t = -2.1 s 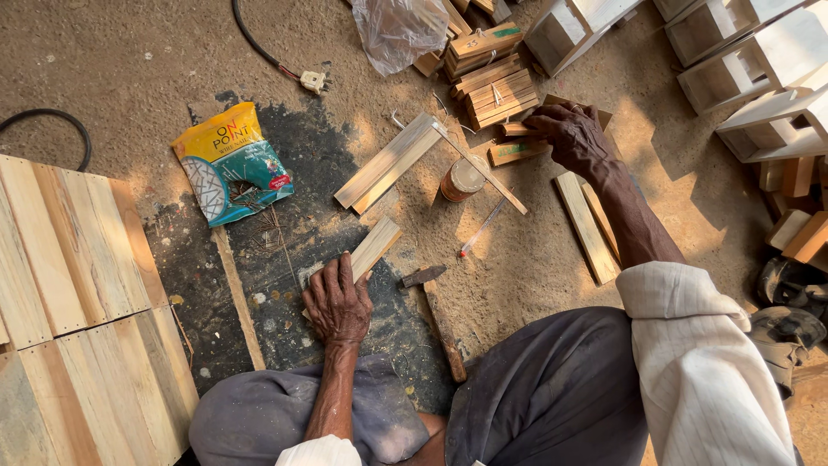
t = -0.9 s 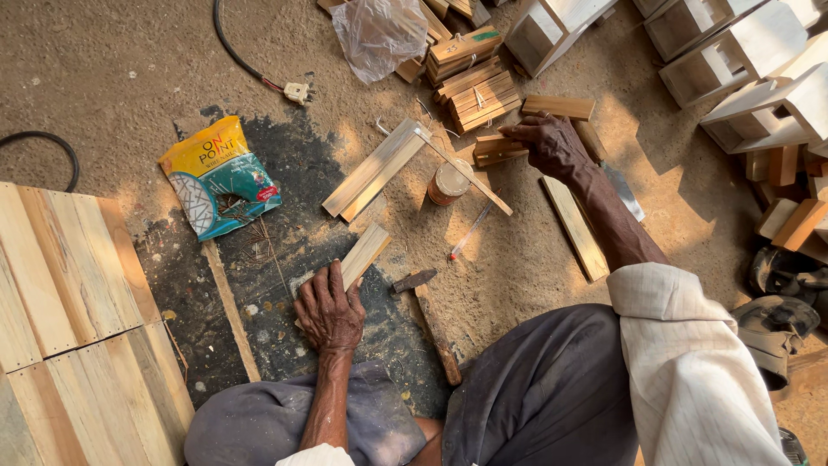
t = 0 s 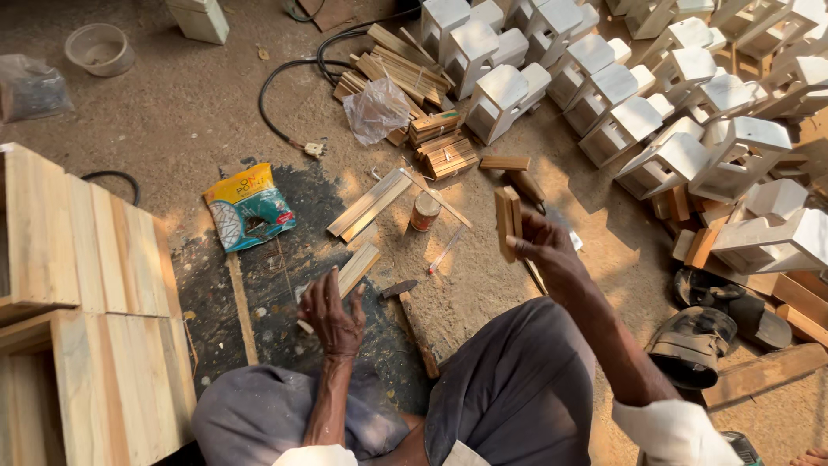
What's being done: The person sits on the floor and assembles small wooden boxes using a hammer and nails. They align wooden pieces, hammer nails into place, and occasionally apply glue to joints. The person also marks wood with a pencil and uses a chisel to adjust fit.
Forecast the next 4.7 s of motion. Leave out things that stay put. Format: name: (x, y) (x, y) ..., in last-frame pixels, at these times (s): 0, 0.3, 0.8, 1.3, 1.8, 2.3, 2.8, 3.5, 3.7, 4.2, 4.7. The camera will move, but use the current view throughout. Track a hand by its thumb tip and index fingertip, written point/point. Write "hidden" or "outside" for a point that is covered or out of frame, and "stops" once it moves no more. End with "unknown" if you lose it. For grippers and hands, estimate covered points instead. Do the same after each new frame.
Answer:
stack of short brown wooden blocks: (508, 223) (392, 332) (384, 333) (391, 331) (390, 333) (370, 330) (357, 327) (361, 332) (365, 329) (368, 330) (358, 337)
left hand: (363, 288)/(342, 269) (400, 339)/(379, 308) (395, 343)/(384, 322) (399, 348)/(384, 319) (401, 349)/(384, 319) (380, 334)/(354, 307) (350, 321)/(331, 301) (359, 321)/(345, 301) (364, 319)/(348, 299) (368, 320)/(352, 299) (360, 329)/(346, 304)
right hand: (505, 245)/(500, 224) (396, 352)/(390, 328) (391, 357)/(389, 326) (389, 345)/(392, 322) (390, 345)/(387, 325) (377, 363)/(375, 324) (394, 340)/(387, 317) (385, 349)/(377, 337) (385, 347)/(378, 336) (388, 348)/(382, 334) (370, 355)/(366, 331)

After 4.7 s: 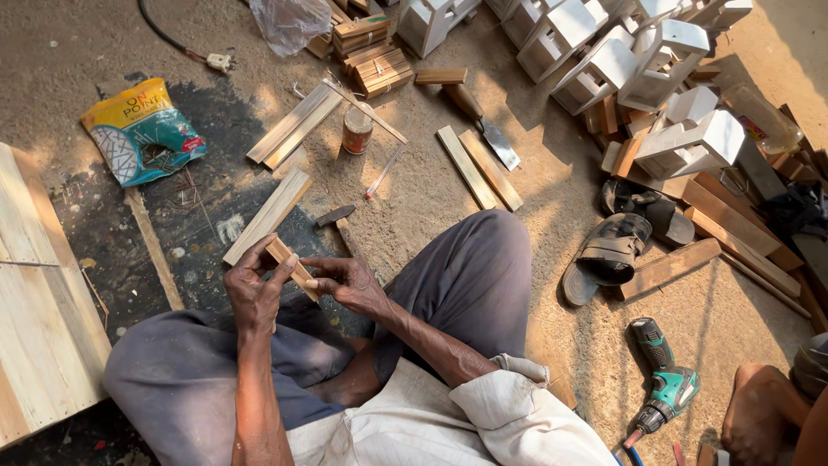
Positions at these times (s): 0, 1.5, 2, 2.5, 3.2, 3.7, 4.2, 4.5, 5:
stack of short brown wooden blocks: (294, 268) (321, 242) (309, 233) (313, 229) (311, 227) (289, 240) stops
long pale wooden slat: (268, 216) (300, 218) (298, 219) (300, 220) (300, 212) (283, 229) stops
long pale wooden slat: (265, 215) (294, 217) (291, 218) (294, 219) (295, 211) (280, 226) stops
pencil with red end: (384, 171) (384, 171) (384, 171) (384, 171) (384, 171) (386, 166) (393, 192) (372, 198) (329, 211)
left hand: (294, 259)/(276, 234) (298, 245)/(283, 234) (293, 253)/(285, 239) (309, 249)/(288, 233) (309, 250)/(291, 222) (273, 258)/(266, 223) (244, 276)/(216, 241) (272, 279)/(231, 258) (275, 277)/(241, 255)
right hand: (310, 284)/(303, 262) (316, 258)/(326, 235) (303, 252)/(314, 236) (322, 243)/(321, 227) (342, 218)/(347, 202) (378, 181)/(384, 171) (403, 187)/(393, 183) (373, 207)/(371, 201) (334, 225)/(326, 218)

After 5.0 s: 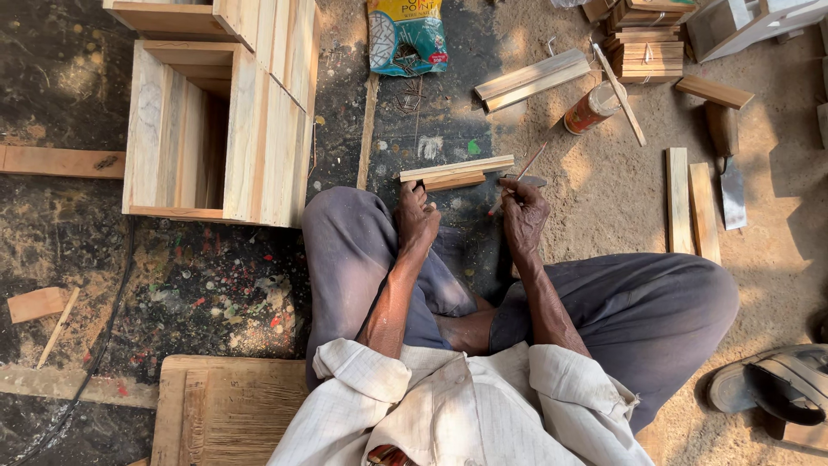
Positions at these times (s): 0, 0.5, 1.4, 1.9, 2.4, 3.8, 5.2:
pencil with red end: (520, 176) (535, 174) (505, 172) (498, 174) (498, 179) (501, 186) (505, 193)
left hand: (431, 208)/(414, 175) (431, 201)/(412, 170) (453, 204)/(449, 165) stops
right hand: (508, 191)/(504, 181) (524, 185)/(523, 173) (509, 170)/(502, 165) (492, 176)/(487, 171) (480, 180)/(481, 175) (488, 185)/(486, 179) (491, 196)/(488, 188)

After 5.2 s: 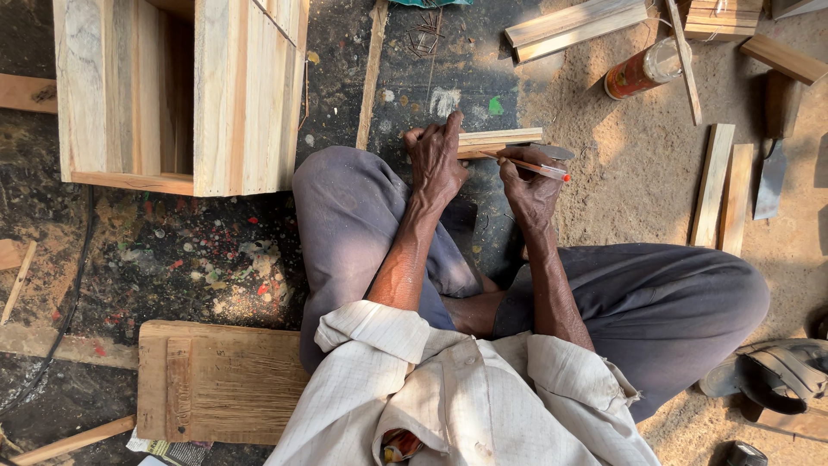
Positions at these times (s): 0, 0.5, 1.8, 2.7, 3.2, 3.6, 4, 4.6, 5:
stack of short brown wooden blocks: (479, 151) (480, 151) (420, 108) (402, 104) stops
long pale wooden slat: (479, 141) (478, 140) (412, 92) (468, 112) (466, 143) (483, 142) (482, 158) (455, 155) (456, 158)
long pale wooden slat: (479, 136) (478, 135) (410, 87) (408, 79) stops
pencil with red end: (527, 164) (533, 167) (674, 174) stops
left hand: (461, 163)/(460, 114) (464, 163)/(461, 113) (410, 108)/(404, 92) (496, 135)/(465, 67) (476, 117)/(458, 108) (440, 86)/(411, 103) (412, 78)/(383, 91) (396, 59)/(391, 37) (400, 75)/(401, 73)
right hand: (506, 162)/(504, 152) (515, 166)/(512, 156) (571, 184)/(587, 170) (486, 168)/(520, 121) (501, 155)/(501, 123) (519, 157)/(521, 119) (523, 167)/(524, 131) (510, 169)/(523, 132) (551, 234)/(572, 200)

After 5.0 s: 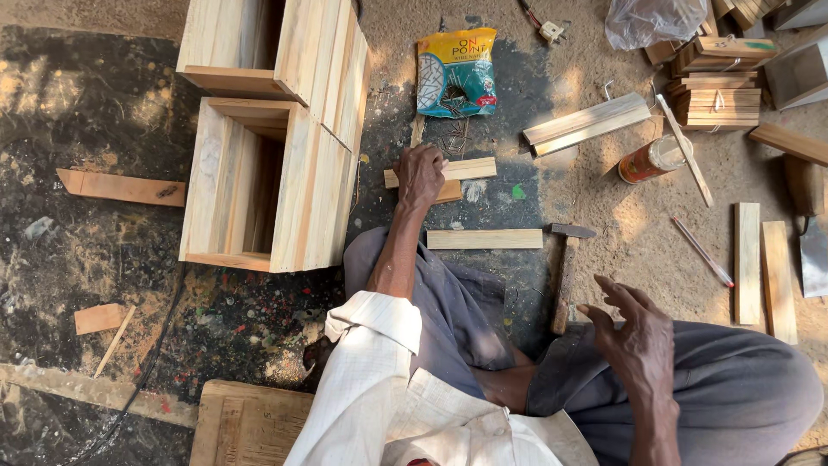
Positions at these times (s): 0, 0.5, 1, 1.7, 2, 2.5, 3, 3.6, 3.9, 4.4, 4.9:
wooden-handled hammer: (565, 274) (570, 255) (565, 251) (571, 259) (570, 262) (577, 269) (579, 269) (588, 283) (602, 301) (634, 368) (707, 417)
left hand: (436, 168)/(437, 167) (444, 147)/(445, 131) (442, 155)/(445, 135) (440, 141)/(440, 143) (458, 147)/(457, 154) (490, 189)/(498, 183) (497, 191)/(496, 189) (511, 226)/(517, 217) (492, 233)/(494, 229) (483, 260)/(488, 245) (479, 253)/(488, 232)
right hand: (581, 310)/(599, 277) (549, 293)/(570, 267) (548, 293)/(569, 267) (547, 292)/(565, 267) (550, 290)/(566, 265) (543, 292)/(561, 264) (543, 292)/(562, 251) (557, 276)/(568, 258) (570, 277)/(584, 258) (602, 299)/(625, 272) (649, 322)/(683, 293)

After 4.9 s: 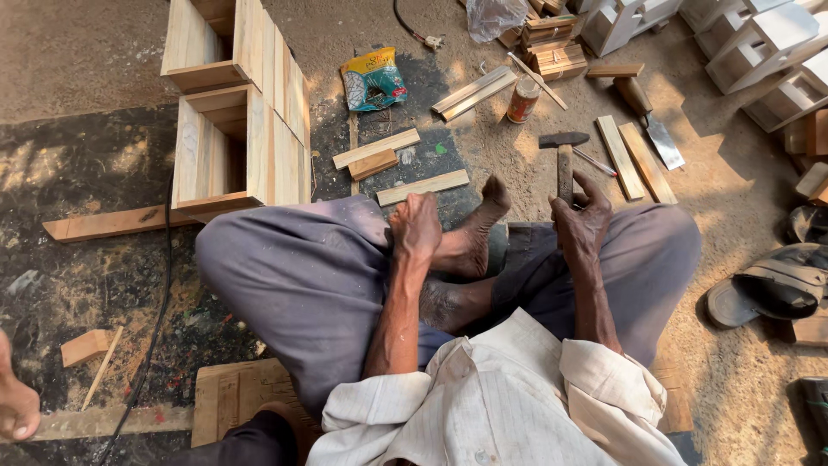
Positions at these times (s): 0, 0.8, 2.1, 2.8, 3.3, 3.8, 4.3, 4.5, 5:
wooden-handled hammer: (564, 172) (573, 170) (483, 204) (494, 204) (511, 179) (495, 188) (481, 193) stops
left hand: (426, 210)/(430, 194) (462, 294)/(465, 285) (425, 194)/(428, 187) (453, 189)/(460, 181) (453, 192)/(459, 183) (457, 186)/(454, 165) (459, 184)/(450, 159) (458, 185)/(449, 161) (462, 187)/(455, 165)
right hand: (555, 198)/(572, 172) (564, 206)/(584, 174) (481, 222)/(490, 196) (494, 219)/(504, 208) (502, 211)/(522, 184) (499, 219)/(507, 185) (497, 222)/(493, 190) (496, 220)/(492, 190) (490, 220)/(497, 189)

